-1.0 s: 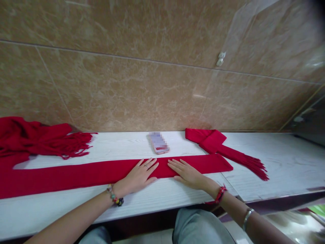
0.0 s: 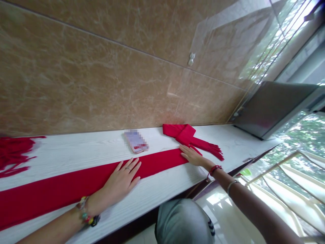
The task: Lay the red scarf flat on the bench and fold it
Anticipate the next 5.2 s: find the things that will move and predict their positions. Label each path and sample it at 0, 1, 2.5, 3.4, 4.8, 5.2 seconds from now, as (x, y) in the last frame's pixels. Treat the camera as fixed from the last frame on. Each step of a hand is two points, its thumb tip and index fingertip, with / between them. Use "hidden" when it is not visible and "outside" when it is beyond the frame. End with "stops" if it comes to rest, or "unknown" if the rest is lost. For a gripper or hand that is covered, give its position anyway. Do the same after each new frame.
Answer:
left hand: (139, 177)/(141, 165) (139, 179)/(141, 165) (135, 178)/(144, 170) (134, 177)/(144, 176) (133, 174)/(142, 175) (132, 174)/(140, 175)
right hand: (181, 155)/(177, 149) (172, 163)/(167, 153) (185, 161)/(181, 161) (175, 165)/(173, 165) (170, 164)/(170, 166) (178, 166)/(173, 164)

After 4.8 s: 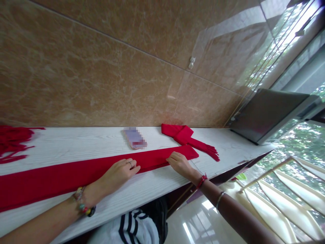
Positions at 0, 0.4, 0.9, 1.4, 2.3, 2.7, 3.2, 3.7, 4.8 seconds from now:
left hand: (131, 168)/(139, 170) (129, 168)/(137, 170) (131, 177)/(141, 171) (134, 180)/(145, 170) (112, 183)/(114, 165) (17, 225)/(22, 198) (37, 199)/(49, 178) (58, 201)/(69, 187) (50, 199)/(68, 194)
right hand: (167, 160)/(167, 164) (175, 163)/(170, 162) (176, 156)/(173, 149) (185, 153)/(182, 147) (141, 169)/(135, 157) (140, 170)/(134, 160) (64, 198)/(60, 180) (104, 184)/(95, 183) (114, 184)/(100, 186)

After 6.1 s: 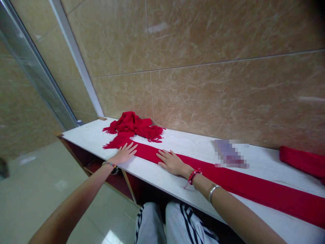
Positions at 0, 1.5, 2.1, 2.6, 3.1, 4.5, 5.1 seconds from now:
long red fringed scarf: (178, 162) (178, 162) (178, 162) (178, 162) (181, 159) (194, 163) (194, 163)
left hand: (134, 152)/(137, 145) (173, 162)/(177, 155) (225, 180)/(229, 170) (224, 181)/(228, 171) (283, 204)/(289, 200) (311, 209)/outside outside
right hand: (158, 164)/(156, 154) (249, 188)/(241, 175) outside/(310, 198) outside unknown

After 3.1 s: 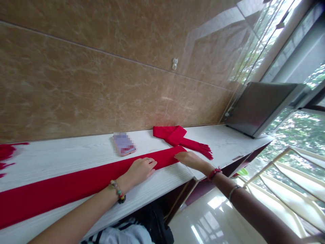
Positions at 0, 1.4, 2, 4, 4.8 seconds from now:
long red fringed scarf: (58, 190) (79, 184) (79, 184) (53, 181) (44, 186)
left hand: (152, 170)/(155, 165) (163, 163)/(168, 164) (167, 169)/(172, 163) (120, 166)/(123, 154) (97, 177)/(104, 166)

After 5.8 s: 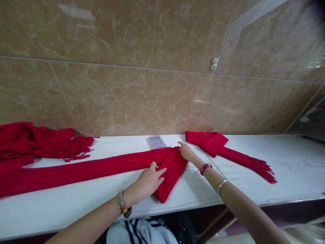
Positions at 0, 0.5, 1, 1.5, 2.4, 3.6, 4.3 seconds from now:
left hand: (164, 177)/(167, 168) (154, 167)/(154, 159) (155, 167)/(158, 158) (148, 180)/(149, 173) (155, 173)/(152, 159) (157, 177)/(160, 163) (155, 170)/(157, 156)
right hand: (180, 149)/(177, 142) (178, 145)/(178, 140) (179, 146)/(176, 142) (175, 149)/(174, 144) (176, 148)/(177, 141) (175, 151)/(174, 142) (175, 145)/(177, 136)

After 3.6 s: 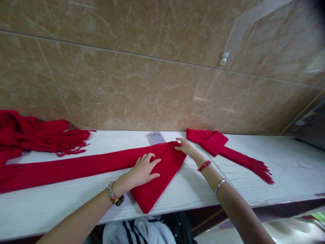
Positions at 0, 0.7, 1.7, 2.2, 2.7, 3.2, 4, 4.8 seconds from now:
left hand: (158, 175)/(161, 160) (155, 167)/(158, 153) (158, 178)/(165, 166) (159, 189)/(167, 168) (162, 195)/(168, 173) (163, 179)/(164, 175) (158, 174)/(161, 177) (161, 175)/(162, 177)
right hand: (175, 148)/(174, 139) (175, 142)/(178, 133) (175, 146)/(178, 139) (179, 147)/(180, 139) (183, 144)/(181, 139) (181, 165)/(176, 162) (180, 161)/(180, 164) (178, 163)/(173, 163)

